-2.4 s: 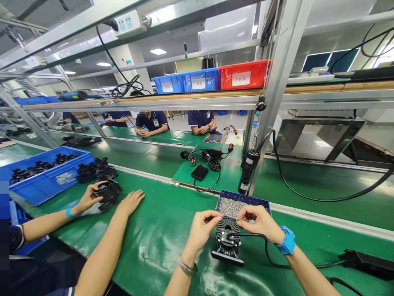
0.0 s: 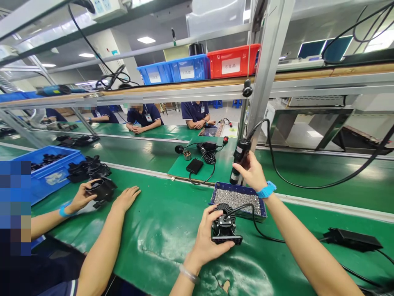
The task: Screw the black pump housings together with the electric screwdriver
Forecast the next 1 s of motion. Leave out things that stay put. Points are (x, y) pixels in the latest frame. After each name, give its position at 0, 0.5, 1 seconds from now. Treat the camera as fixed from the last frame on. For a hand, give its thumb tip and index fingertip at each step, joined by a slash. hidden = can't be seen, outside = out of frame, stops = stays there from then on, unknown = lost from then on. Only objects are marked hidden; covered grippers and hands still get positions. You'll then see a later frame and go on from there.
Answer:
black electric screwdriver: (240, 160) (300, 164) (245, 168)
left hand: (232, 241)/(222, 212) (235, 248)/(222, 214) (237, 249)/(224, 214)
right hand: (234, 162)/(239, 148) (353, 151)/(269, 151) (280, 147)/(224, 171)

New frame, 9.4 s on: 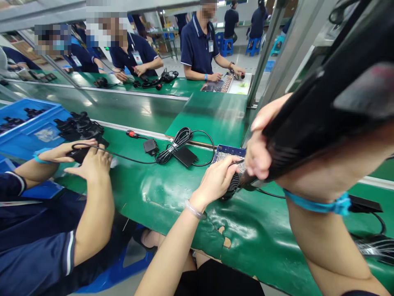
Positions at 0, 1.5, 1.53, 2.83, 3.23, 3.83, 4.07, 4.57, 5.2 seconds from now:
black pump housing: (231, 183) (232, 284) (231, 284) (356, 221) outside hidden hidden hidden hidden
black pump housing: (83, 154) (83, 154) (83, 154) (83, 154) (83, 154) (83, 154) (83, 154) (162, 166) (163, 181)
flat black controller box: (185, 156) (185, 156) (185, 156) (185, 156) (185, 156) (185, 156) (204, 204) (201, 215) (198, 229)
coiled black cable: (174, 145) (174, 145) (174, 145) (174, 145) (174, 145) (174, 145) (179, 194) (184, 194) (187, 217)
left hand: (237, 165)/(244, 161) (209, 218)/(213, 186) (210, 219)/(214, 186) unknown

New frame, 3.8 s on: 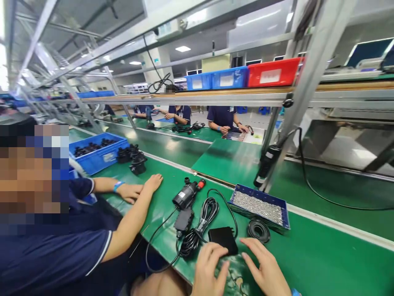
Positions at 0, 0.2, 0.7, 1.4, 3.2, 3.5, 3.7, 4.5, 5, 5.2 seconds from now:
black pump housing: (185, 196) (185, 196) (186, 195) (186, 210) hidden hidden hidden (248, 234) (257, 231) (258, 226)
flat black controller box: (223, 240) (221, 244) (218, 257) (214, 274) outside outside stops
coiled black cable: (201, 224) (203, 223) (201, 229) (201, 257) outside outside stops
black adapter box with red connector: (183, 220) (183, 220) (183, 220) (183, 220) (183, 220) (183, 220) (260, 251) outside (380, 271) (380, 271)
left hand: (226, 263)/(229, 254) (191, 239)/(193, 227) (187, 204)/(182, 191) (187, 220)/(182, 208) unknown
right hand: (244, 253)/(238, 240) (225, 264)/(221, 227) unknown

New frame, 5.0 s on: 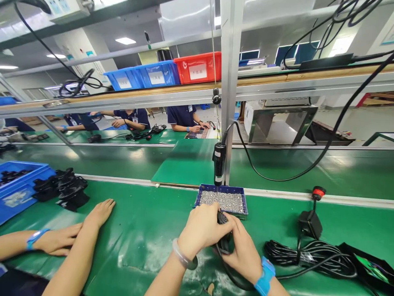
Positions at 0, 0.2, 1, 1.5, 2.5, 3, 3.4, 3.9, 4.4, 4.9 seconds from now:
left hand: (227, 217)/(220, 217) (217, 205)/(219, 218) (216, 201)/(213, 201) (200, 209)/(203, 206) (215, 228)/(210, 223) (208, 203)/(211, 203) unknown
right hand: (218, 246)/(222, 214) (223, 249)/(221, 211) (225, 206)/(228, 207) (231, 198)/(231, 201) (239, 229)/(230, 229) (235, 206)/(231, 206) (229, 204)/(232, 206) (233, 198)/(235, 200) (227, 205)/(228, 204) (226, 206)/(229, 206)

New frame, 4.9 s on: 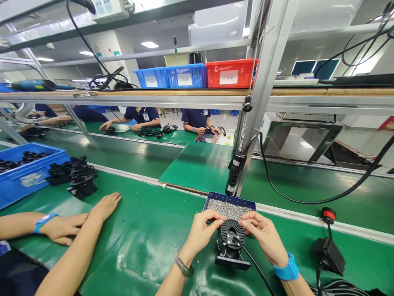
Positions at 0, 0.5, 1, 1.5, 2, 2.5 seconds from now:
black electric screwdriver: (236, 173) (236, 173) (236, 173) (236, 173) (236, 177) (291, 198)
left hand: (224, 219)/(226, 222) (241, 277)/(224, 220) (234, 271)/(222, 223) (236, 272)/(223, 222) (238, 273)/(225, 231) (240, 272)/(227, 233)
right hand: (241, 221)/(242, 221) (239, 223)/(239, 226) (235, 225)/(232, 227) (241, 238)/(235, 233) (228, 178)/(231, 167) (368, 184)/(267, 180)

